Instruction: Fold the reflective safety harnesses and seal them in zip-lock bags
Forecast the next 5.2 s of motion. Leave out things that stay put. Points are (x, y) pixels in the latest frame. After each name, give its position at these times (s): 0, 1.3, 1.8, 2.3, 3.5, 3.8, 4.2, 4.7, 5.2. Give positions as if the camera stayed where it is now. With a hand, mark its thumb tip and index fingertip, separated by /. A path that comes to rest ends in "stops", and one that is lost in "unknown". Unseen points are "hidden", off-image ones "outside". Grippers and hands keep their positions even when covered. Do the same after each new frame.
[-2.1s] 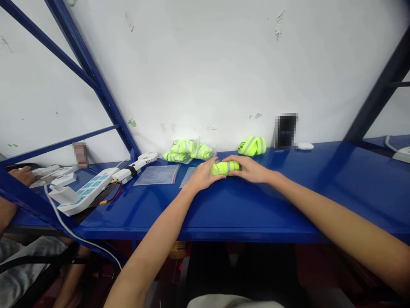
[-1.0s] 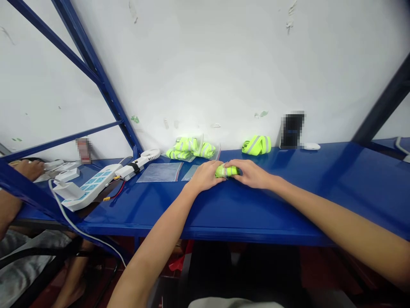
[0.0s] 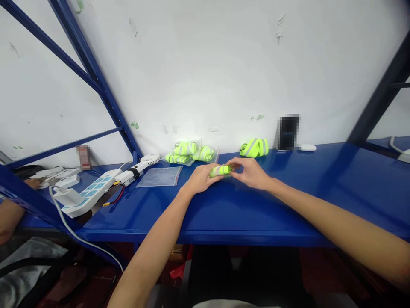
neon yellow reflective harness: (221, 170) (208, 187) (213, 184) (227, 188) (226, 199) (225, 198) (225, 199) (222, 197) (217, 189)
clear zip-lock bag: hidden (210, 190) (213, 186) (222, 191) (223, 202) (223, 201) (223, 202) (221, 199) (215, 191)
left hand: (224, 177)/(223, 171) (221, 154)/(223, 157) (220, 167)/(212, 175) (224, 171)/(218, 171) (226, 171)/(225, 178) (226, 171)/(226, 178) (227, 174)/(225, 179) (223, 172)/(223, 175) (214, 165)/(212, 167)
right hand: (230, 173)/(224, 168) (227, 181)/(227, 190) (233, 165)/(229, 166) unknown

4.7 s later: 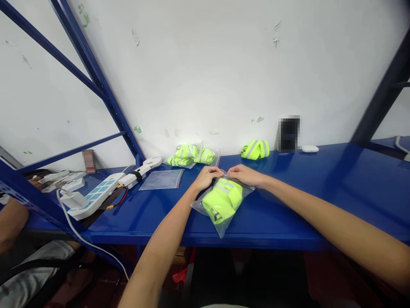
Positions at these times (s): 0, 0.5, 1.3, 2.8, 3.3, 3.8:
neon yellow reflective harness: (222, 199) (217, 192) (217, 191) (222, 151) stops
clear zip-lock bag: (222, 202) (216, 194) (217, 191) (224, 152) stops
neon yellow reflective harness: (256, 150) (256, 150) (256, 150) (254, 157) (256, 191) (233, 197)
left hand: (224, 175)/(224, 177) (215, 168)/(214, 169) (214, 169)/(213, 171) (221, 176)/(225, 180) unknown
right hand: (226, 177)/(232, 182) (229, 174)/(235, 178) (232, 174)/(242, 181) (254, 155)/(251, 148) (260, 189)/(248, 175) (232, 181)/(222, 171)

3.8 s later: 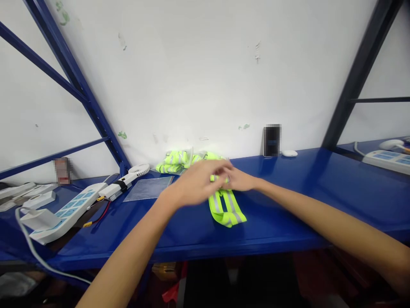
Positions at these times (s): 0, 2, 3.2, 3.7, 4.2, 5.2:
neon yellow reflective harness: (225, 204) (219, 222) (222, 225) (222, 226) (220, 226) (219, 227)
left hand: (214, 176)/(217, 169) (206, 172)/(209, 173) (211, 181)/(205, 183) (212, 179)/(211, 177) (211, 177)/(209, 174) (209, 175)/(208, 173)
right hand: (223, 187)/(213, 178) (223, 176)/(221, 182) (217, 173)/(216, 173) (222, 177)/(216, 176) (220, 180)/(217, 177) (216, 178)/(216, 178)

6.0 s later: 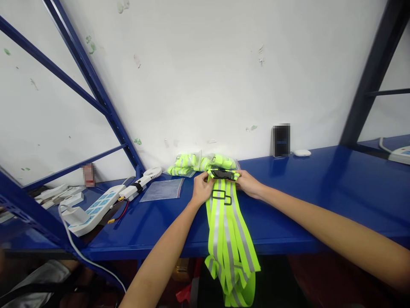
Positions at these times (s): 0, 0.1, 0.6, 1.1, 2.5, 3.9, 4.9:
left hand: (218, 177)/(216, 181) (218, 177)/(216, 182) (218, 174)/(217, 176) (215, 172)/(215, 172) stops
right hand: (224, 181)/(222, 178) (224, 183)/(223, 179) (225, 184)/(223, 175) (224, 188)/(222, 178) (227, 171)/(225, 162) (228, 177)/(226, 169) (224, 179)/(221, 167)

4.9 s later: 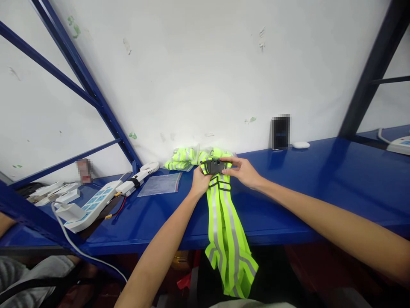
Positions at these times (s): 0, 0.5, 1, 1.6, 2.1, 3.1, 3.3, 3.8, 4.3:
left hand: (217, 172)/(215, 165) (211, 161)/(221, 165) (227, 174)/(226, 172) (223, 173)/(220, 169) (221, 172)/(219, 164) (230, 180)/(230, 179) (227, 173)/(229, 174) (221, 170)/(227, 170) (223, 173)/(225, 171)
right hand: (222, 172)/(219, 160) (227, 164)/(227, 154) (231, 165)/(230, 153) (227, 170)/(226, 170) (225, 172)/(221, 162) (234, 170)/(232, 163) (233, 172)/(229, 167) (228, 169)/(226, 158) (228, 171)/(223, 158)

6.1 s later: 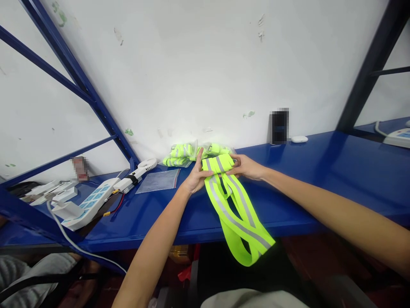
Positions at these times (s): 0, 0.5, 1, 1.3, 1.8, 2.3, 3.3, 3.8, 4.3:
neon yellow reflective harness: (232, 198) (229, 199) (221, 174) (220, 177) (223, 180) (220, 177) (218, 167) stops
left hand: (214, 173)/(202, 149) (219, 177)/(205, 149) (214, 161)/(218, 161) (218, 166)/(218, 163) (213, 161)/(219, 160) (213, 166)/(213, 159) (212, 174)/(209, 154) (213, 162)/(218, 158) (215, 163)/(213, 155)
right hand: (226, 174)/(219, 159) (224, 171)/(219, 159) (228, 154)/(226, 149) (225, 160)/(225, 152) (228, 165)/(225, 156) (227, 169)/(219, 156) (225, 170)/(221, 151) (227, 170)/(220, 158) (222, 172)/(217, 159)

